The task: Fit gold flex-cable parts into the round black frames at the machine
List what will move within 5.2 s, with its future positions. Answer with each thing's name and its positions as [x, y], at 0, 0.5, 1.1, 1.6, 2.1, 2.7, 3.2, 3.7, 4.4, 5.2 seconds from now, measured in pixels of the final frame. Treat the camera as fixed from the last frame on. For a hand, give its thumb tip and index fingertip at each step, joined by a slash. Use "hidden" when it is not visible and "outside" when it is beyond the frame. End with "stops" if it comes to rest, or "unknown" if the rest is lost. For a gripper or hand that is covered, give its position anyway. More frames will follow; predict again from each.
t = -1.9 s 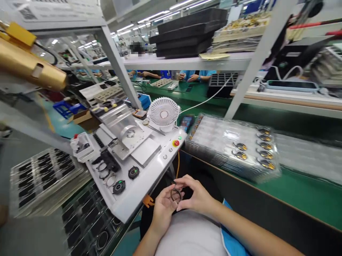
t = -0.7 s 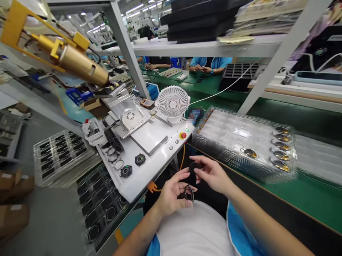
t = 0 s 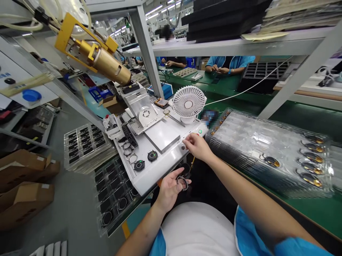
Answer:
round black frame: [182, 183] [181, 191] [190, 193] [188, 193] [179, 181] [181, 185] [180, 183] [177, 180] [172, 178] [174, 177]
round part with gold flex cable: [185, 169] [179, 165] [185, 169] [188, 173] [182, 181] [182, 184] [180, 182] [178, 180] [172, 178] [174, 177]
left hand: [182, 186]/[183, 169] [188, 199]/[174, 171] [196, 206]/[190, 179] [191, 200]/[193, 183] [181, 192]/[177, 174] [183, 200]/[176, 178] [182, 196]/[175, 177] [180, 189]/[172, 173] [179, 185]/[167, 165] [180, 184]/[172, 168]
right hand: [181, 141]/[186, 144] [180, 156]/[185, 159] [186, 169]/[187, 169] [188, 173]/[189, 173] [180, 182]/[187, 183] [180, 187]/[188, 180] [175, 183]/[184, 180] [174, 177]/[182, 183] [176, 146]/[183, 149] [177, 177]/[182, 181]

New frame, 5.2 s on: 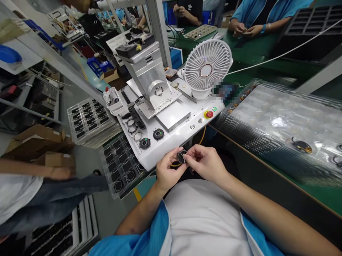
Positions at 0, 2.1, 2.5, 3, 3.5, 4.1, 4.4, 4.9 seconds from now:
round black frame: [182, 156] [124, 179] [124, 179] [124, 179] [124, 179] hidden hidden hidden
round black frame: [137, 39] [137, 39] [134, 42] [164, 19] [214, 116] [211, 120] [198, 154] [196, 157]
round black frame: hidden [116, 157] [108, 134] [123, 35] [141, 27] [141, 27] [141, 27] hidden
round part with gold flex cable: [182, 156] [124, 179] [124, 179] [124, 179] [124, 179] hidden hidden hidden
left hand: [187, 163]/[180, 147] [118, 160]/[119, 163] [120, 140]/[112, 133] [134, 51]/[139, 56] [159, 74]/[150, 51] [175, 155]/[174, 148] [191, 159]/[189, 147] [196, 160]/[193, 149]
right hand: [185, 156]/[189, 161] [226, 104]/[226, 99] [148, 55]/[141, 51] [168, 39]/[174, 28] [210, 123]/[212, 107] [205, 129]/[209, 108] [194, 165]/[196, 140] [262, 141]/[266, 134]

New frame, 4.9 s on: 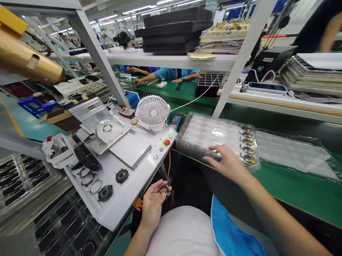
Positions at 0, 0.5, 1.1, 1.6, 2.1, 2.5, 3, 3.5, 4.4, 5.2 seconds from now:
round black frame: [164, 190] [167, 194] [174, 202] [160, 205] [155, 205] [149, 209] [167, 210] [168, 210] [153, 203] [155, 203]
round part with gold flex cable: [225, 151] [226, 151] [197, 165] [159, 178] [157, 183] [150, 183] [156, 181] [163, 182] [155, 202] [155, 203]
left hand: [164, 193]/[161, 181] [168, 198]/[166, 186] [173, 211]/[176, 184] [158, 220]/[158, 181] [153, 216]/[155, 181] [146, 219]/[148, 185] [174, 218]/[158, 186] [175, 222]/[166, 194] [158, 215]/[148, 194] [158, 217]/[146, 197]
right hand: [205, 158]/[206, 151] [225, 152]/[225, 150] [202, 163]/[199, 168] [161, 176]/[159, 172] [159, 182]/[160, 187] [144, 145]/[151, 144] [153, 185]/[153, 181] [158, 183]/[161, 182] [151, 205]/[161, 194] [152, 205]/[159, 193]

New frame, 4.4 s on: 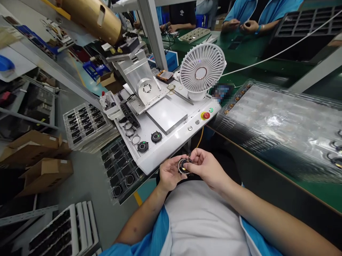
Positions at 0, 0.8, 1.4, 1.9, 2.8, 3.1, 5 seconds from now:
round black frame: [184, 166] [185, 167] [187, 167] [173, 155] [181, 160] [181, 161] hidden
round part with gold flex cable: [185, 166] [185, 167] [187, 167] [173, 155] [181, 160] [181, 161] hidden
left hand: [187, 177]/[179, 158] [185, 179]/[176, 160] [190, 179]/[180, 160] [174, 162]/[169, 150] [187, 168]/[177, 149] [186, 169]/[177, 151] [134, 187]/[131, 190]
right hand: [182, 167]/[192, 162] [183, 168]/[191, 160] [181, 166]/[193, 166] [175, 137]/[184, 138] [182, 159]/[188, 163] [181, 160]/[187, 165] unknown

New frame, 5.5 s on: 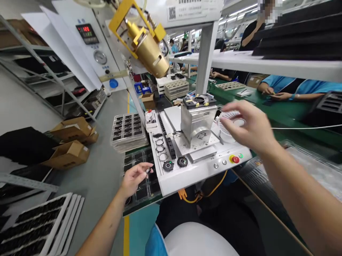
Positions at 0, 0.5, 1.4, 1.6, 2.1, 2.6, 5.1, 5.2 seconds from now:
round black frame: [199, 100] [205, 86] [239, 165] [243, 166] [233, 170] [220, 203] [217, 211] [223, 214]
round black frame: [148, 170] [158, 130] [202, 102] [204, 100] [200, 97] stops
round part with gold flex cable: hidden hidden hidden hidden hidden outside [326, 198] [259, 189]
left hand: [145, 173]/[142, 180] [161, 131]/[157, 135] [212, 123]/[203, 100] [210, 121]/[203, 99] [197, 184]/[196, 178] [217, 211]/[219, 194] [218, 219]/[221, 196] [221, 220]/[223, 195]
right hand: [222, 119]/[221, 114] [205, 93]/[205, 88] [242, 168]/[239, 165] [239, 169]/[239, 161] [229, 170]/[237, 153] [215, 217]/[221, 190] [303, 197]/[293, 179] [248, 192]/[241, 178]

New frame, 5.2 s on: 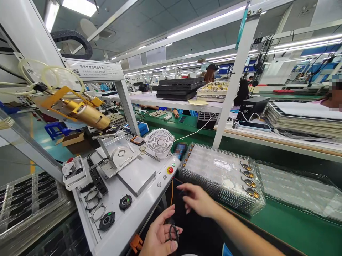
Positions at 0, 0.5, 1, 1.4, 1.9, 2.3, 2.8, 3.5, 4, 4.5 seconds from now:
round black frame: [174, 235] [167, 243] [160, 235] [152, 243] [163, 242] [170, 241] [171, 243] [159, 231] stops
round part with gold flex cable: [180, 191] [171, 213] [168, 212] [153, 219] [157, 209] [170, 206] [171, 209] [158, 221] stops
left hand: [171, 244]/[172, 213] [165, 250]/[166, 220] [156, 235]/[161, 216] [153, 249]/[153, 219] [166, 254]/[154, 217] outside/[170, 229] outside/[173, 229] [164, 248]/[156, 220] [161, 251]/[153, 223] [162, 252]/[153, 224]
right hand: [184, 196]/[178, 187] [169, 217]/[162, 210] [166, 216]/[168, 217] [152, 170]/[157, 171] [156, 206]/[155, 207] [166, 207]/[165, 213] [168, 206]/[168, 212] [159, 232]/[168, 225] [156, 231]/[164, 219] [155, 232]/[164, 220]

